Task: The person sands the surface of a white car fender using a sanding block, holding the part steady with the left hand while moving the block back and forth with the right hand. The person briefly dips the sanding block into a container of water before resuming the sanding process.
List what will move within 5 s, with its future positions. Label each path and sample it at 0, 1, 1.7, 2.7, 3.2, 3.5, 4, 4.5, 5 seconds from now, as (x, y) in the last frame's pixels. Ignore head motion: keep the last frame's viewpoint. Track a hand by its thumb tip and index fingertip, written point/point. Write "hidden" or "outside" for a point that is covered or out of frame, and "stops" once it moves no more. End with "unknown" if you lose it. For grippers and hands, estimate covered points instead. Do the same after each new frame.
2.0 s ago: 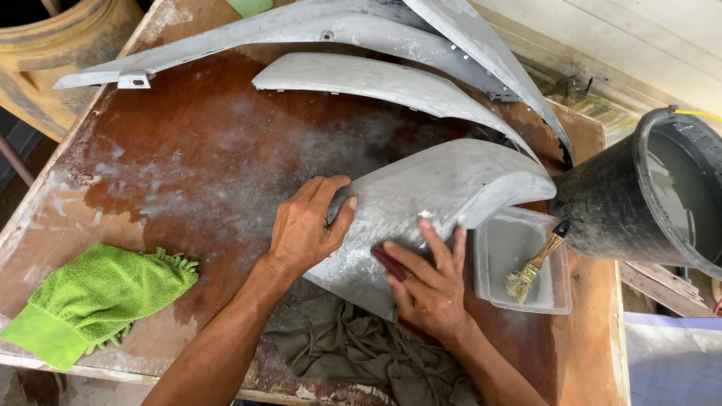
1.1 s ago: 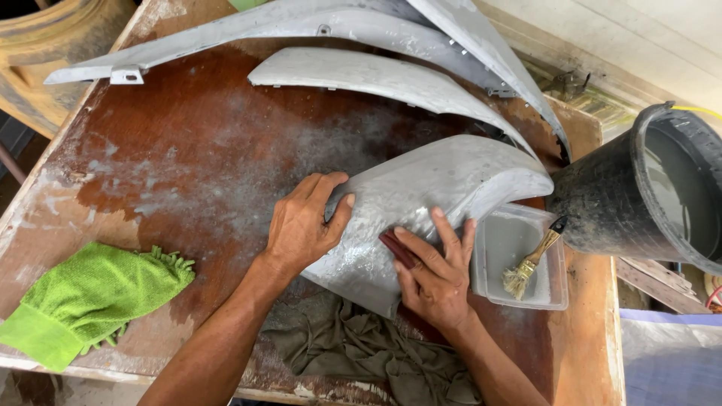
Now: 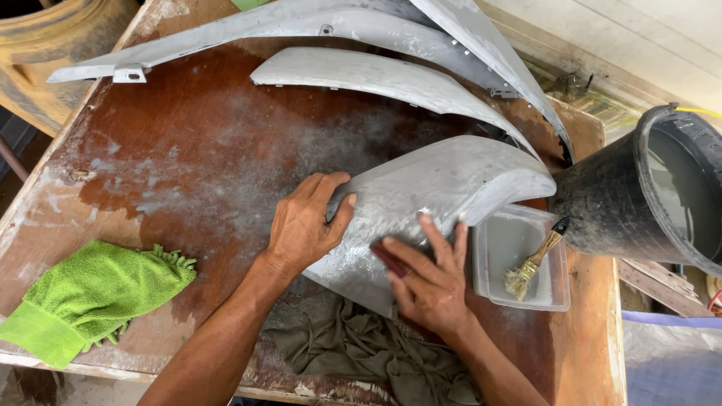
dark red sanding block: (390, 259) (384, 269) (395, 278) (380, 294) (389, 265) (469, 249) (523, 261) (519, 258) hidden
wide white fender panel: (416, 208) (416, 208) (414, 207) (415, 207) (417, 207) (414, 207) (411, 207) (400, 206) (400, 206)
left hand: (348, 197)/(343, 177) (347, 199)/(343, 176) (347, 198)/(341, 176) (347, 198)/(342, 176) (348, 197)/(343, 176) (353, 198)/(348, 176) (371, 207)/(368, 179) (530, 320)/(527, 292) (521, 290)/(490, 264)
right hand: (390, 264)/(384, 267) (382, 275)/(380, 278) (396, 287)/(392, 288) (382, 300)/(372, 290) (388, 273)/(388, 283) (463, 258)/(458, 239) (516, 268)/(512, 255) (520, 273)/(520, 282) (513, 262)/(515, 273)

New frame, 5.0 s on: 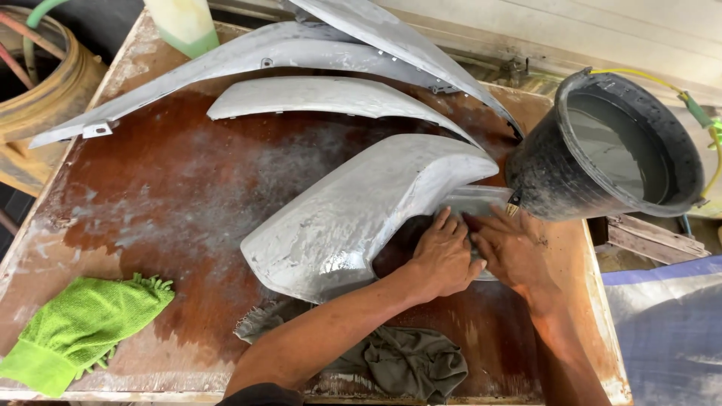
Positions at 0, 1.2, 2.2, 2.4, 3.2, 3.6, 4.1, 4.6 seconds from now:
dark red sanding block: hidden (372, 232) (352, 289) (344, 272) (341, 285) (337, 303) (342, 316) (341, 314)
left hand: (483, 261)/(457, 245) (321, 195)/(310, 175) (315, 199)/(305, 179) stops
right hand: (474, 238)/(480, 248) (366, 243)/(365, 232) (354, 294)/(345, 290) (347, 281)/(340, 275) (347, 294)/(338, 288) (346, 310)/(330, 295) (356, 322)/(335, 304) (353, 322)/(334, 307)

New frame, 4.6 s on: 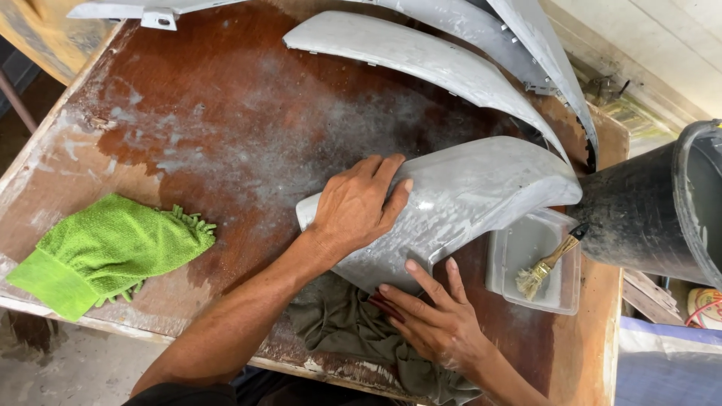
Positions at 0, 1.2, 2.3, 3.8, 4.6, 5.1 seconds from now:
dark red sanding block: (387, 306) (385, 293) (411, 259) (418, 274) (413, 244) (418, 231)
right hand: (396, 316)/(383, 297) (392, 303)/(382, 288) (412, 268)/(406, 260) (419, 283)/(413, 276) (413, 254)/(412, 255) (415, 241)/(415, 235)

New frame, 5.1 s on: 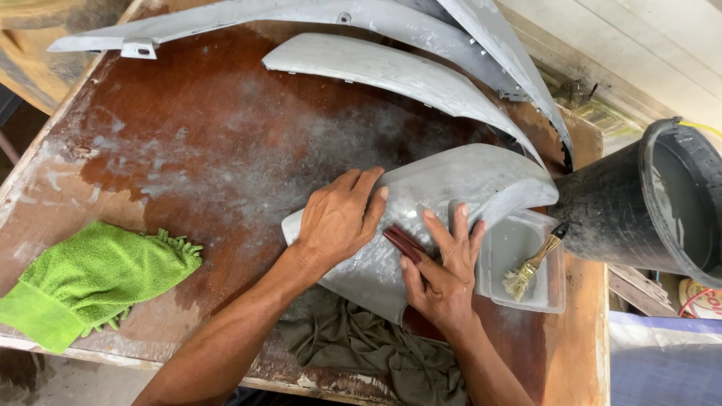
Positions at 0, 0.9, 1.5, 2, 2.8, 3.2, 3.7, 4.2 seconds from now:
dark red sanding block: (404, 244) (417, 242) (420, 263) (425, 260) (406, 266) (397, 248) (396, 253) (373, 274)
left hand: (383, 192)/(378, 172) (378, 192)/(376, 171) (377, 190)/(376, 170) (378, 192)/(376, 171) (376, 191)/(376, 172) (378, 191)/(377, 172) (356, 182)/(341, 212) (354, 182)/(341, 213)
right hand: (402, 254)/(401, 248) (419, 254)/(412, 252) (420, 275)/(412, 271) (423, 271)/(418, 271) (406, 274)/(401, 271) (397, 259)/(395, 254) (397, 265)/(394, 253) (375, 289)/(376, 282)

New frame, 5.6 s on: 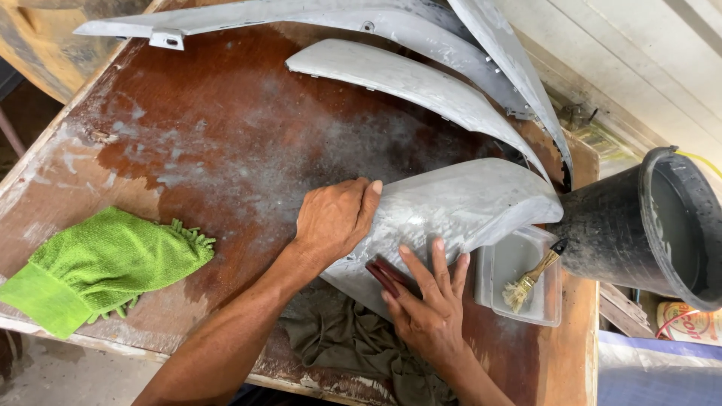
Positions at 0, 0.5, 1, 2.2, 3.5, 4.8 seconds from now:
dark red sanding block: (386, 276) (385, 268) (393, 264) (405, 256) (417, 250) (431, 249)
right hand: (387, 291)/(389, 289) (387, 279)/(385, 271) (397, 274)/(394, 268) (407, 270)/(403, 267) (416, 262)/(413, 255) (428, 258)/(425, 261)

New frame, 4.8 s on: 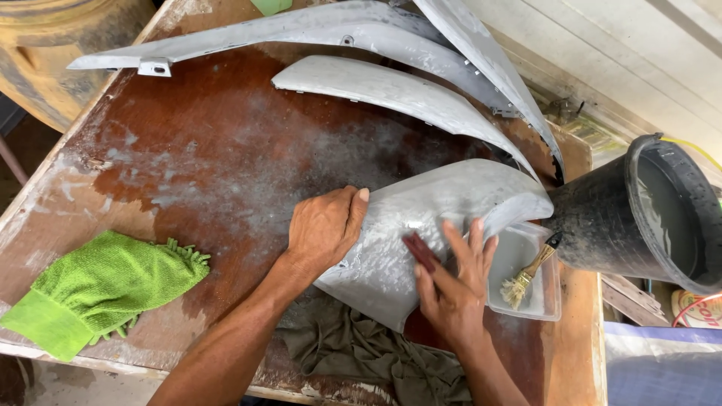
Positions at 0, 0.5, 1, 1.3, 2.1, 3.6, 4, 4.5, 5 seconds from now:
dark red sanding block: (421, 251) (413, 273) (402, 285) (401, 272) (383, 271) (405, 281) (434, 245) (452, 266) (438, 271)
wide white fender panel: (416, 223) (418, 224) (418, 224) (417, 222) (418, 223) (417, 222) (419, 223) (428, 229) (431, 225)
left hand: (362, 193)/(345, 220) (363, 194)/(346, 220) (363, 194)/(348, 220) (362, 193)/(347, 219) (362, 193)/(347, 220) (361, 193)/(346, 219) (365, 195)/(350, 214) (411, 290)/(386, 199) (386, 248)/(382, 204)
right hand: (419, 261)/(417, 264) (416, 281)/(410, 281) (403, 299)/(402, 289) (401, 282)/(399, 279) (384, 282)/(387, 282) (407, 294)/(403, 283) (431, 257)/(426, 245) (449, 277)/(446, 266) (434, 285)/(432, 276)

